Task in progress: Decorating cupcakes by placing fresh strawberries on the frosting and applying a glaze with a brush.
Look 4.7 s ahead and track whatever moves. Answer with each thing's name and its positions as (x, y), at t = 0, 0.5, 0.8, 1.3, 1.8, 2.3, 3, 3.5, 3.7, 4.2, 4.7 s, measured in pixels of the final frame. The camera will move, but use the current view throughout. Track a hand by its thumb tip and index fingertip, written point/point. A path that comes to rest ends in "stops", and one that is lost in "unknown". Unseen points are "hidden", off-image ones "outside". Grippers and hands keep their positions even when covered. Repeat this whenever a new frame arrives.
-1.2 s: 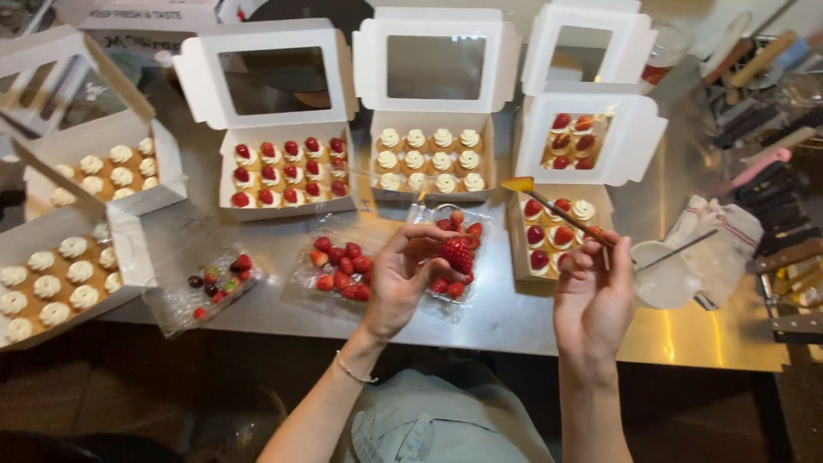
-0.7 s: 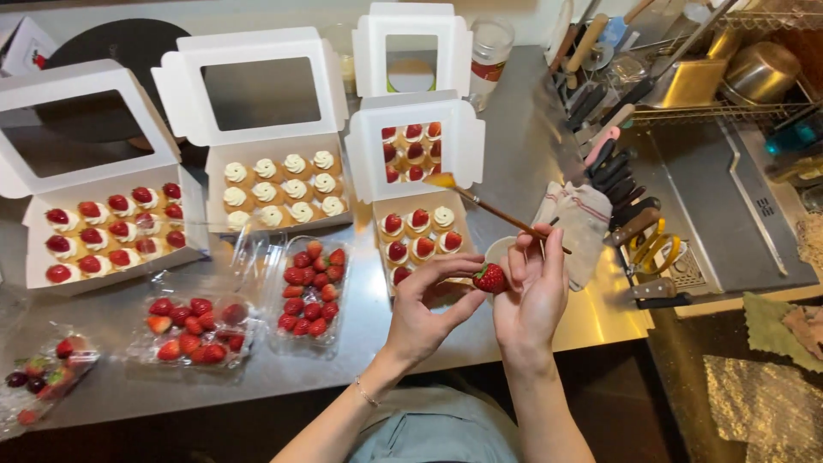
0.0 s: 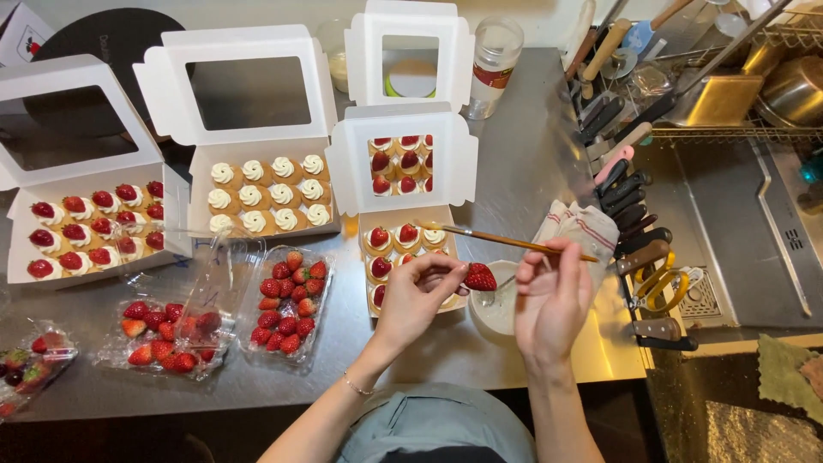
thin glazing brush with orange handle: (508, 240) (537, 276) (539, 276) (510, 283) (498, 287) (499, 280) (532, 254) (535, 243) (536, 254) (608, 261) (624, 279)
red strawberry: (480, 277) (443, 242) (437, 235) (428, 227) (427, 224) (422, 221) (429, 229) (441, 241) (434, 235) hidden hidden
left hand: (467, 272)/(467, 264) (430, 238)/(432, 239) (425, 232)/(425, 234) (417, 225)/(417, 226) (416, 222)/(416, 223) (410, 219)/(411, 219) (418, 228)/(419, 223) (428, 236)/(430, 230) (423, 230)/(423, 225) (441, 213)/(437, 212) (436, 215)/(439, 221)
right hand: (580, 247)/(549, 246) (581, 288)/(556, 286) (578, 292)/(552, 286) (544, 311)/(525, 300) (529, 315)/(513, 303) (535, 306)/(516, 296) (579, 258)/(553, 260) (591, 240)/(564, 247) (585, 250)/(560, 259) (660, 272)/(635, 272) (674, 297)/(652, 296)

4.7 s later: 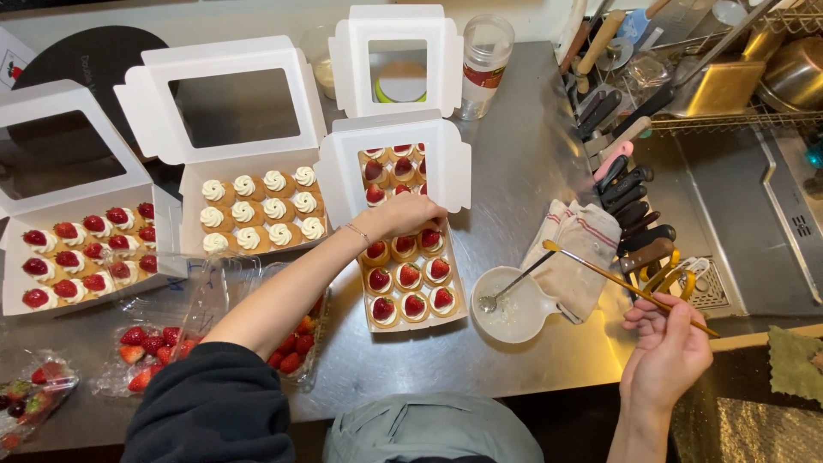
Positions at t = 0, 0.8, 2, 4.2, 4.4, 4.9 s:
thin glazing brush with orange handle: (628, 286) (638, 288) (541, 343) stops
clear clamshell of strawberries and cherries: (31, 394) (31, 394) (31, 394) (31, 394) (31, 394) (93, 374)
left hand: (432, 223)/(436, 228) (441, 229)/(440, 230) (333, 360)/(335, 334) unknown
right hand: (679, 302)/(657, 301) (687, 307)/(664, 303) (513, 330)/(500, 326) outside (63, 351)/(58, 349) (125, 346)/(145, 332)

